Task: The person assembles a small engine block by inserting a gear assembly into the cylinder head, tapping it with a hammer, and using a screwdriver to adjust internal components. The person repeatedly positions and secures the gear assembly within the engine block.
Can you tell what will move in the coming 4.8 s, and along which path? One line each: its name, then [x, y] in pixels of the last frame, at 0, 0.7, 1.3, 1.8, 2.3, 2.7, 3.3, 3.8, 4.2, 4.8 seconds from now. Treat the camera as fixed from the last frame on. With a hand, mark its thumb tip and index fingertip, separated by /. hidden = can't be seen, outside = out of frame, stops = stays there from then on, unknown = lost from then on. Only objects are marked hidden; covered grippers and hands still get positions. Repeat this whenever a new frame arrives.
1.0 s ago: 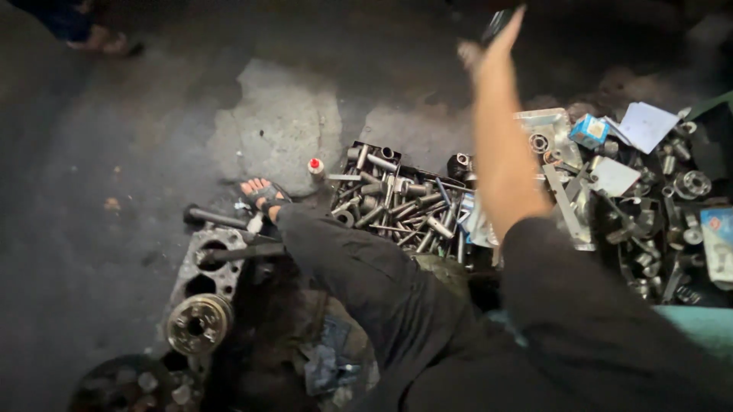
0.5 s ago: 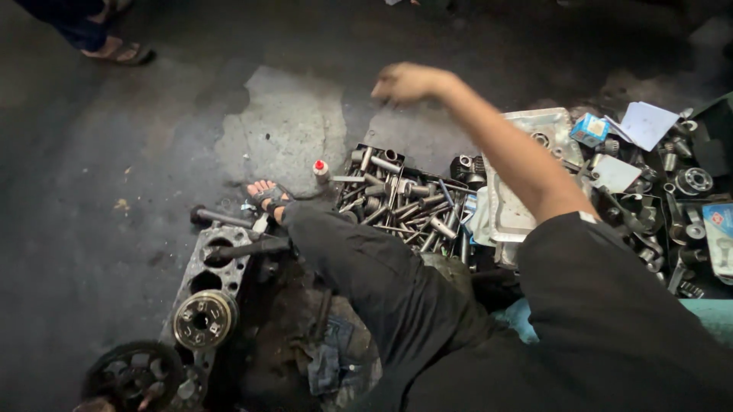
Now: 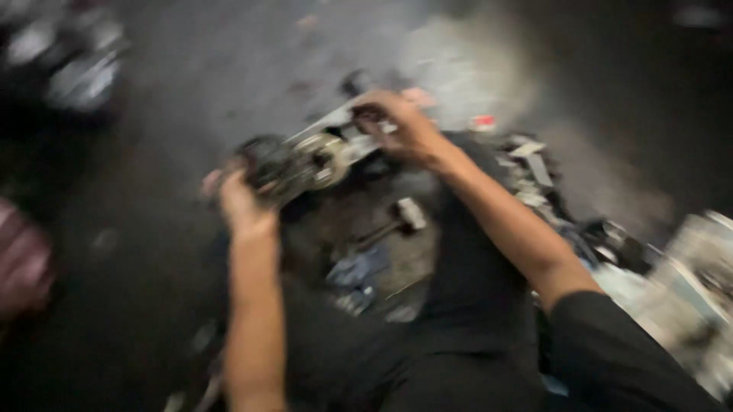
large black spoked gear: [267, 167] [396, 111] hidden hidden hidden hidden hidden hidden hidden hidden
round brass-coloured clutch assembly: [322, 160] [322, 160] [322, 160] [317, 164] [314, 148] stops
blue-grey rag: [356, 275] [356, 275] [356, 275] [356, 275] [356, 275] [356, 275] [348, 291] [388, 248] [409, 240] [395, 261]
left hand: [241, 163]/[230, 160] [247, 142]/[290, 142] [302, 182]/[281, 172] [335, 191]/[303, 151] [335, 177]/[295, 140] [359, 243]/[353, 227] [370, 265]/[363, 270] [390, 255]/[372, 235] [427, 314]/[420, 289] [378, 271]/[375, 246]
right hand: [359, 124]/[352, 106] [436, 105]/[411, 92] [515, 198]/[515, 208] [486, 215]/[487, 221] [477, 221]/[480, 225] [534, 176]/[540, 173] [537, 184]/[547, 170] [396, 271]/[383, 258] [426, 212]/[413, 209] [418, 195]/[413, 182]

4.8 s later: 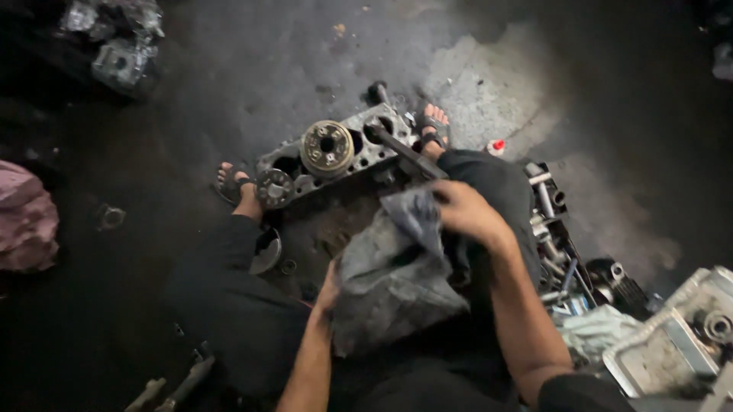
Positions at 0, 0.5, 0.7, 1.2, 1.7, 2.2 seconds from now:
blue-grey rag: [392, 272] [377, 281] [368, 290] [361, 278] [370, 270] [346, 269]
left hand: [373, 280]/[373, 254] [397, 280]/[390, 252] [377, 286]/[368, 261] [384, 263]/[374, 236] [370, 319]/[358, 296] [346, 244]/[327, 225]
right hand: [421, 210]/[418, 197] [374, 262]/[347, 227] [368, 279]/[337, 266] [411, 232]/[393, 214] [363, 312]/[350, 266] [709, 81]/[700, 43]

